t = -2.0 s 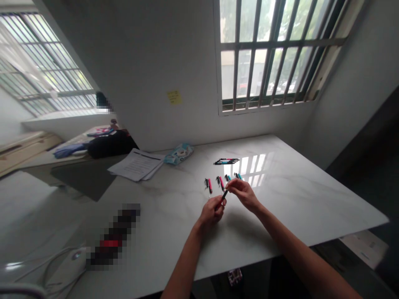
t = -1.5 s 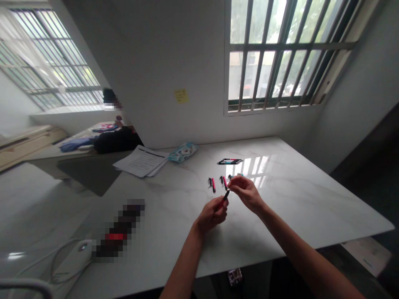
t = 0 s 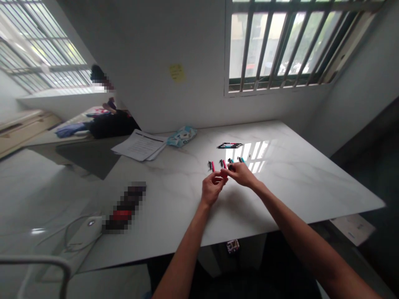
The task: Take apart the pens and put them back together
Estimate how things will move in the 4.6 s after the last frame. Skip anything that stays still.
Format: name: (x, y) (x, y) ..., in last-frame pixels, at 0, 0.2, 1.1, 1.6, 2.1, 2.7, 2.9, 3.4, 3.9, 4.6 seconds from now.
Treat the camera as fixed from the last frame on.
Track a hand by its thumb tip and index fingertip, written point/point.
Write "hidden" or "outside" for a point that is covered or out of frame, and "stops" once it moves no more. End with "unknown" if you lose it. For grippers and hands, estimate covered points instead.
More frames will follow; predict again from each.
black pen grip section: hidden hidden hidden hidden hidden hidden (227, 163) (251, 147) (261, 162) (253, 158)
right hand: (221, 172)/(233, 177) (221, 170)/(230, 175) (226, 173)/(223, 163) (225, 174)/(223, 164) (224, 173)/(223, 163) (224, 173)/(223, 162) (226, 170)/(225, 157) (249, 152)/(251, 143) (258, 167)/(259, 159) (257, 162)/(251, 150)

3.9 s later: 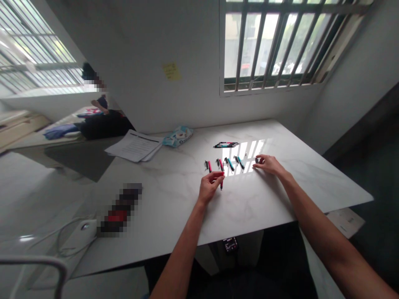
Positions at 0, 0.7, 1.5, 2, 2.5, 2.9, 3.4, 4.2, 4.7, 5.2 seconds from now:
red pen barrel: (222, 181) (221, 181) (222, 180) (222, 181) (209, 177) (205, 176) (206, 176) (238, 151) hidden hidden
black pen grip section: (257, 160) (249, 156) stops
thin pen refill: hidden hidden hidden hidden (228, 177) (222, 178) (255, 158) hidden hidden hidden
left hand: (225, 177)/(224, 174) (223, 176)/(222, 173) (224, 176)/(223, 174) (225, 177)/(224, 174) (220, 174)/(219, 172) (217, 172)/(216, 173) (218, 173)/(217, 171) (240, 155)/(240, 155) (246, 154)/(244, 151) (243, 155)/(244, 153)
right hand: (254, 165)/(255, 157) (253, 161)/(247, 149) (235, 164)/(233, 162) (222, 172)/(221, 172) (226, 172)/(223, 172) (226, 183)/(223, 180) (258, 156)/(258, 155) (247, 158)/(251, 157) (249, 158)/(250, 156) (252, 162)/(250, 157)

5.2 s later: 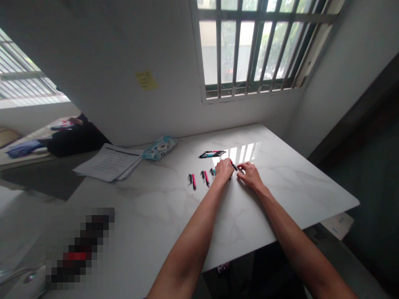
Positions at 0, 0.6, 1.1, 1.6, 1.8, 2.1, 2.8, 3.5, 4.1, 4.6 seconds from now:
red pen barrel: hidden (233, 164) (219, 175) (195, 194) (202, 196) (218, 194) (249, 170) (241, 171) (241, 172) (240, 174)
right hand: (240, 172)/(238, 168) (240, 172)/(237, 168) (241, 171)/(239, 167) (213, 200)/(212, 190) (215, 197)/(216, 190) (225, 184)/(225, 178) (250, 169)/(250, 167) (245, 170)/(243, 169) stops

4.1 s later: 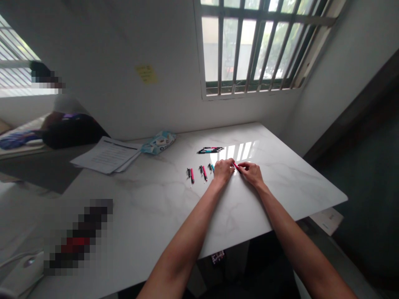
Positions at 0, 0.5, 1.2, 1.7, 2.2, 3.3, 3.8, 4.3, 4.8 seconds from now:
teal pen barrel: hidden (207, 154) (207, 154) (207, 154) (208, 154) (202, 158) (196, 189) (202, 198) (204, 205)
left hand: (234, 168)/(236, 164) (183, 177)/(180, 185) (171, 180)/(168, 191) (174, 180)/(171, 191) (175, 180)/(173, 190) (175, 180)/(173, 189) (202, 190)/(202, 182) (205, 195)/(207, 201) (207, 195)/(208, 209)
right hand: (239, 167)/(238, 167) (241, 165)/(239, 165) (217, 154)/(215, 155) (217, 154)/(216, 154) (219, 154)/(216, 153) (208, 157)/(209, 157) (200, 184)/(204, 182) (207, 191)/(210, 193) (217, 191)/(217, 188)

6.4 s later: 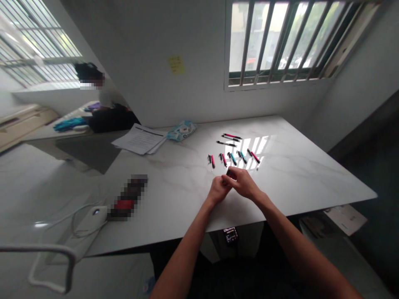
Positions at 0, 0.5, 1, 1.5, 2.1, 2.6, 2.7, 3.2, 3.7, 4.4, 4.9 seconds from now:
black pen grip section: hidden hidden hidden hidden hidden (229, 155) (236, 148) (262, 168) stops
thin pen refill: hidden hidden hidden hidden hidden (222, 169) (222, 169) (222, 169) (220, 169) (221, 169) (244, 170)
left hand: (234, 183)/(232, 185) (233, 180)/(227, 185) (231, 179)/(222, 185) (231, 180)/(226, 185) (230, 179)/(224, 185) (229, 182)/(220, 184) (229, 182)/(219, 184) (229, 181)/(219, 184) (227, 181)/(218, 183) (233, 181)/(221, 185) (234, 177)/(230, 179)
right hand: (223, 177)/(229, 181) (222, 177)/(217, 165) (222, 176)/(218, 166) (220, 177)/(219, 167) (219, 177)/(218, 165) (228, 161)/(231, 143) (235, 155)/(239, 137) (263, 171)/(261, 163) (260, 171)/(259, 165) (237, 174)/(235, 172) (244, 165)/(242, 164)

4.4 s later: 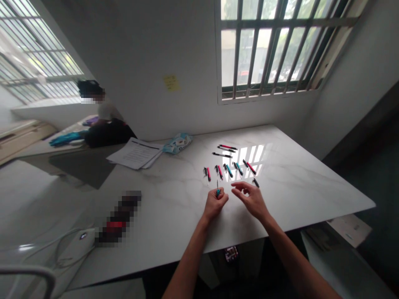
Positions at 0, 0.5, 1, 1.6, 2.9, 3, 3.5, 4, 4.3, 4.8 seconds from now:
teal pen barrel: (218, 192) (218, 193) (226, 183) (232, 181) (253, 181) (253, 181) (253, 181) (250, 179) (236, 178) (239, 187)
thin pen refill: (218, 184) (240, 185) (239, 186) (256, 192) hidden hidden hidden hidden hidden hidden
left hand: (230, 196)/(218, 200) (230, 192)/(227, 194) (238, 182)/(236, 179) (242, 182)/(241, 182) (254, 184)/(252, 183) (254, 183)/(252, 183) (255, 186)/(253, 184) (255, 181)/(254, 178) (237, 180)/(242, 176) (234, 183)/(232, 182)
right hand: (234, 189)/(232, 186) (240, 180)/(238, 178) (241, 193)/(240, 191) (255, 191)/(257, 192) (266, 186)/(259, 184) (266, 186)/(259, 184) (264, 186)/(258, 180) (265, 186)/(259, 180) (253, 189)/(251, 186) (243, 193)/(241, 191)

